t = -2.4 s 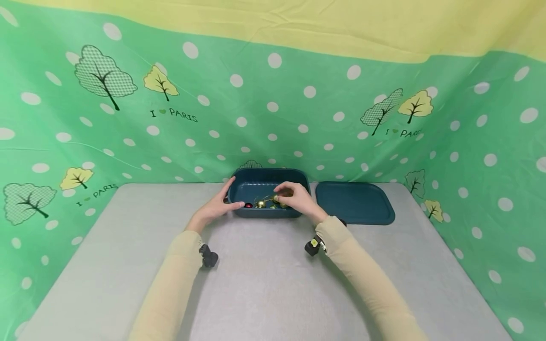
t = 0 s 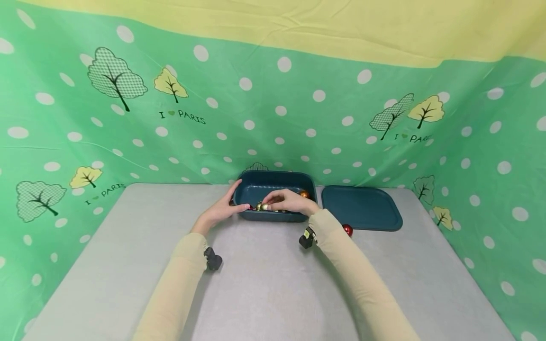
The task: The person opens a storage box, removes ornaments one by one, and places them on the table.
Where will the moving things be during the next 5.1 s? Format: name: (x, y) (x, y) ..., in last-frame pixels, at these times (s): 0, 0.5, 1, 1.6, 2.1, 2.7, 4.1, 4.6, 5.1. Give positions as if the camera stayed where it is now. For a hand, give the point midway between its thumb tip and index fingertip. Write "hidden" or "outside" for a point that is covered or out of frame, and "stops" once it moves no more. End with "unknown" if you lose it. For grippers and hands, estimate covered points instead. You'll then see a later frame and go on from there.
small matte gold ball ornament: (265, 207) (274, 200) (289, 201) (307, 200) (321, 204) (339, 210) (360, 231) (357, 235) (357, 235)
right hand: (262, 207) (270, 200) (285, 200) (305, 200) (320, 204) (339, 209) (360, 231) (356, 237) (355, 236)

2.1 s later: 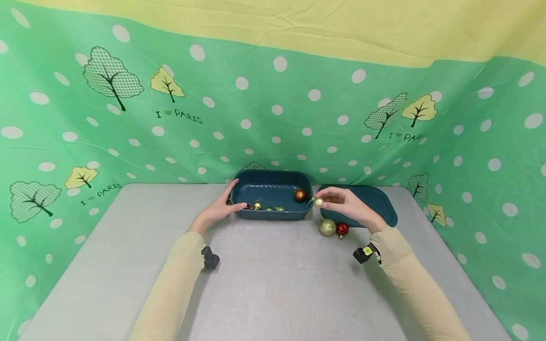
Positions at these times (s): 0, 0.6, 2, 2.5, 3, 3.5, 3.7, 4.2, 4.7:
small matte gold ball ornament: (317, 202) (335, 208) (356, 228) (353, 233) stops
right hand: (317, 202) (335, 207) (356, 228) (352, 235) (351, 234) (356, 224) (351, 220) (325, 214) (309, 206)

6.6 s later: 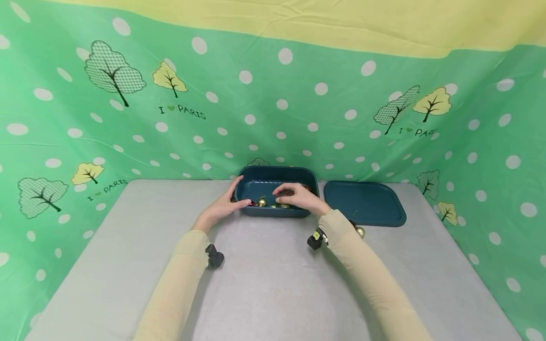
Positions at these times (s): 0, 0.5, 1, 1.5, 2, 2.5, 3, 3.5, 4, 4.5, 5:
small shiny gold ball ornament: (274, 206) (273, 205) (273, 205) (275, 201) (291, 190) (311, 185) (319, 194) (333, 202) (345, 208) (356, 214) (365, 219)
right hand: (272, 198) (266, 203) (266, 206) (270, 199) (286, 187) (306, 182) (316, 191) (330, 199) (341, 205) (353, 211) (363, 217)

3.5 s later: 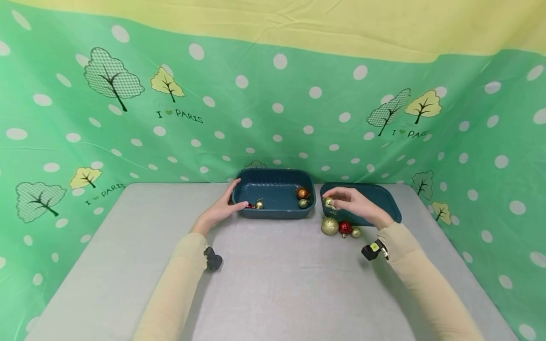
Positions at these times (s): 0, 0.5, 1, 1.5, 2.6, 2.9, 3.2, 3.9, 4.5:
small shiny gold ball ornament: (329, 203) (340, 208) (352, 214) (361, 219) (362, 227) stops
right hand: (326, 200) (337, 206) (349, 212) (358, 217) (361, 224) (362, 218) (358, 215) (339, 214) (327, 215)

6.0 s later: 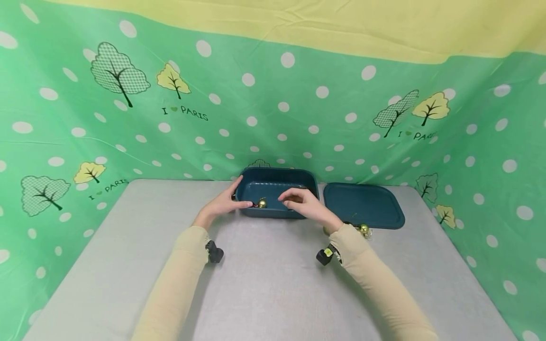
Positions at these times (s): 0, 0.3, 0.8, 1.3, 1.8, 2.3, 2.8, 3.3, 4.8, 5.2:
small shiny gold ball ornament: (262, 204) (262, 204) (261, 203) (260, 203) (259, 203) (262, 198) (272, 193) (281, 196) (323, 217) (338, 217)
right hand: (279, 201) (270, 200) (253, 205) (250, 206) (253, 205) (255, 199) (265, 194) (275, 196) (317, 219) (332, 218)

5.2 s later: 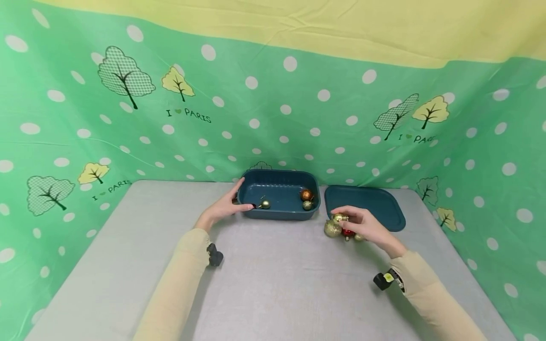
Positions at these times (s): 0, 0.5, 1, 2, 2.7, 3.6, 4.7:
small shiny gold ball ornament: (339, 219) (356, 221) (370, 227) (373, 230) stops
right hand: (333, 219) (354, 221) (366, 227) (371, 230) (377, 223) (349, 220) (298, 197)

